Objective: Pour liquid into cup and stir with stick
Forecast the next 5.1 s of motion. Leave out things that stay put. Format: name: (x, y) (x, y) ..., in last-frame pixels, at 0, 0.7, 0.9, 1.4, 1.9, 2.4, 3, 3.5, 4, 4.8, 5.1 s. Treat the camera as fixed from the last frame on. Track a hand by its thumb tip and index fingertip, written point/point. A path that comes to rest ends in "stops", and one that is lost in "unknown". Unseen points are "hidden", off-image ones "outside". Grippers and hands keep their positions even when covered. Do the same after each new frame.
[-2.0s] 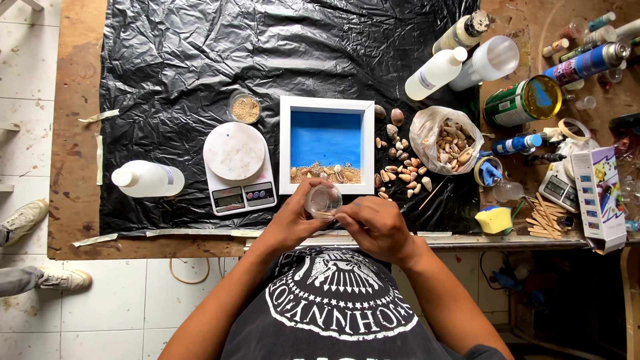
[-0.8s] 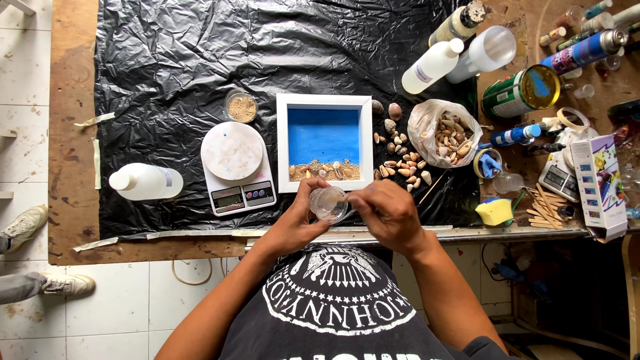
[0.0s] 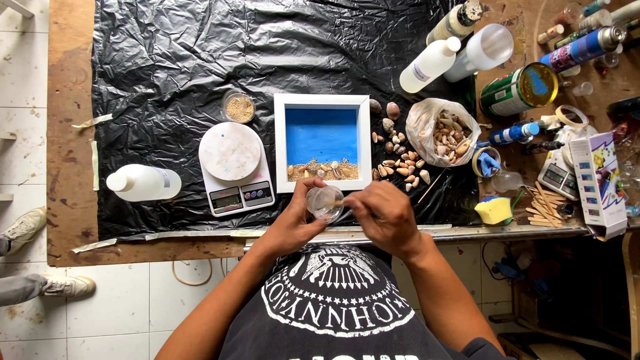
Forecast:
flat wooden stir stick: (336, 204) (336, 209) (332, 215) (334, 220) (336, 213) (340, 189) (337, 214) (339, 213) (334, 213) (332, 198) (337, 195)
right hand: (351, 203)/(344, 204) (354, 215)/(349, 211) (347, 218)/(340, 213) (342, 219)/(333, 215) (347, 217)/(353, 218) (352, 193)/(359, 198) (355, 216)/(355, 214) (351, 215)/(354, 216) (345, 215)/(352, 213) (344, 206)/(346, 208) (351, 198)/(352, 195)

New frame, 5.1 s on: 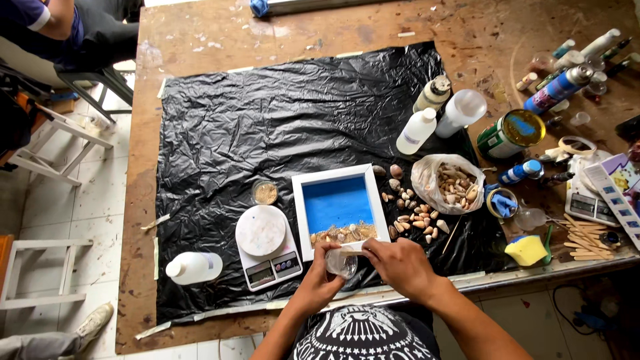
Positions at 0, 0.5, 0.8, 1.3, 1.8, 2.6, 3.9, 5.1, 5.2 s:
small clear plastic cup: (341, 263) (338, 256) (339, 256) (341, 256) (340, 257) (340, 259) (309, 261) (295, 260) (296, 256)
flat wooden stir stick: (353, 252) (351, 250) (351, 269) (353, 264) (355, 249) (349, 263) (327, 261) (312, 255) (313, 252)
left hand: (345, 275)/(340, 252) (339, 271)/(335, 247) (340, 271)/(335, 247) (343, 275)/(340, 247) (341, 273)/(338, 245) (340, 277)/(339, 248) (319, 273)/(305, 247) (307, 272)/(289, 247) (310, 267)/(293, 243)
right hand: (366, 253)/(367, 250) (364, 253)/(364, 257) (365, 273)/(364, 275) (366, 267)/(362, 271) (369, 253)/(366, 254) (366, 265)/(359, 268) (343, 175)/(339, 161) (345, 182)/(343, 172) (339, 181)/(340, 173)

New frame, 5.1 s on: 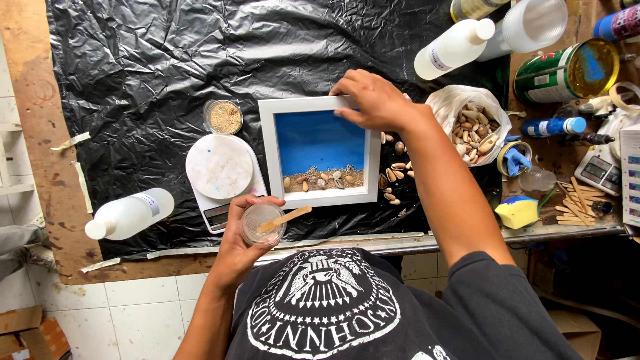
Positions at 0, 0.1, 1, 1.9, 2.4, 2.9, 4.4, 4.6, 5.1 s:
small clear plastic cup: (263, 223) (265, 218) (305, 206) (312, 207) (328, 204) stops
flat wooden stir stick: (285, 218) (287, 213) (320, 201) (329, 221) (348, 207) (347, 199) (344, 201) (345, 200) (341, 219)
left hand: (278, 240)/(257, 204) (282, 234)/(262, 199) (311, 220)/(302, 191) (325, 226)/(309, 190) (339, 216)/(329, 188) (331, 219)/(324, 192) (325, 220)/(326, 190) (325, 219)/(326, 190) (324, 225)/(327, 193)
right hand: (337, 112)/(336, 96) (330, 108)/(332, 95) (334, 200)/(336, 201) (352, 237)/(345, 230) (359, 210)/(355, 209) (363, 206)/(358, 202) (360, 209)/(352, 201) (359, 209)/(351, 202) (355, 222)/(346, 221)

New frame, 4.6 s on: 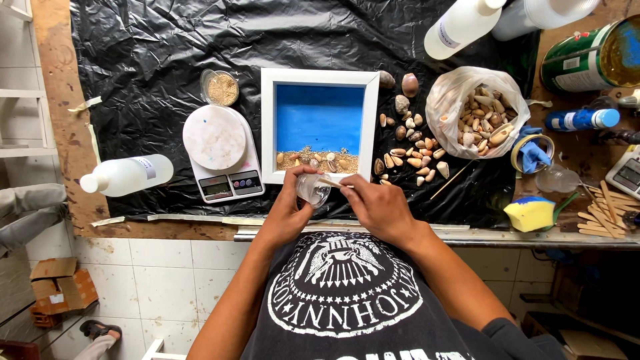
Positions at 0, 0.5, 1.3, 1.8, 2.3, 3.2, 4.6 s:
flat wooden stir stick: (333, 183) (326, 201) (326, 200) (330, 194) (331, 186) (322, 187) (329, 196)
right hand: (346, 193)/(339, 185) (340, 206)/(332, 204) (343, 209)/(334, 207) (344, 201)/(334, 197) (346, 194)/(340, 190) (337, 191)/(336, 195) (344, 196)/(339, 200)

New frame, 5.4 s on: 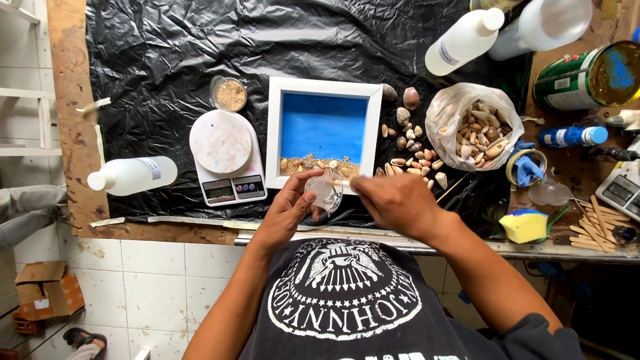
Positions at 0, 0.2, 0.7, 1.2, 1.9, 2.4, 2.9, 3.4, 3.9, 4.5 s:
small clear plastic cup: (323, 192) (322, 194) (315, 197) (325, 223) (323, 204) (328, 203) stops
flat wooden stir stick: (342, 182) (340, 187) (322, 209) (328, 209) (336, 209) (339, 210) (345, 201) (342, 210) (343, 198) (354, 217)
left hand: (312, 193)/(320, 172) (310, 194)/(319, 171) (291, 179)/(315, 181) (323, 180)/(335, 210) (310, 173)/(331, 200) (315, 172)/(336, 197) (318, 171)/(340, 196) (319, 172)/(344, 197) (315, 172)/(341, 197) (313, 170)/(336, 203)
right hand: (358, 191)/(356, 193) (355, 194)/(348, 193) (332, 216)/(336, 218) (323, 215)/(324, 216) (343, 214)/(345, 218) (344, 211)/(339, 211) (355, 196)/(341, 194) (352, 203)/(342, 205) (355, 194)/(345, 192) (379, 240)/(369, 237)

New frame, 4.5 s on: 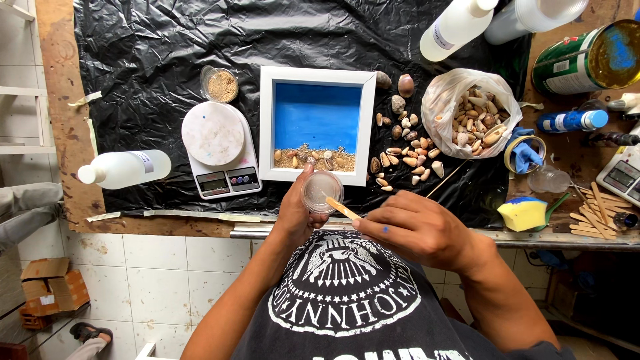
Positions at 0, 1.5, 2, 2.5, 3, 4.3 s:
small clear plastic cup: (322, 192) (320, 187) (317, 181) (322, 187) (314, 187) (293, 192)
flat wooden stir stick: (343, 209) (342, 190) (356, 197) (337, 205) (318, 206) (300, 205)
left hand: (305, 164)/(329, 196) (299, 162)/(331, 187) (296, 162)/(328, 182) (304, 162)/(328, 181) (288, 166)/(317, 172) (282, 171)/(305, 176)
right hand: (368, 232)/(358, 229) (371, 205)/(359, 197) (389, 212)/(375, 208) (346, 204)/(349, 210) (332, 218)/(330, 211) (311, 219)/(309, 214)

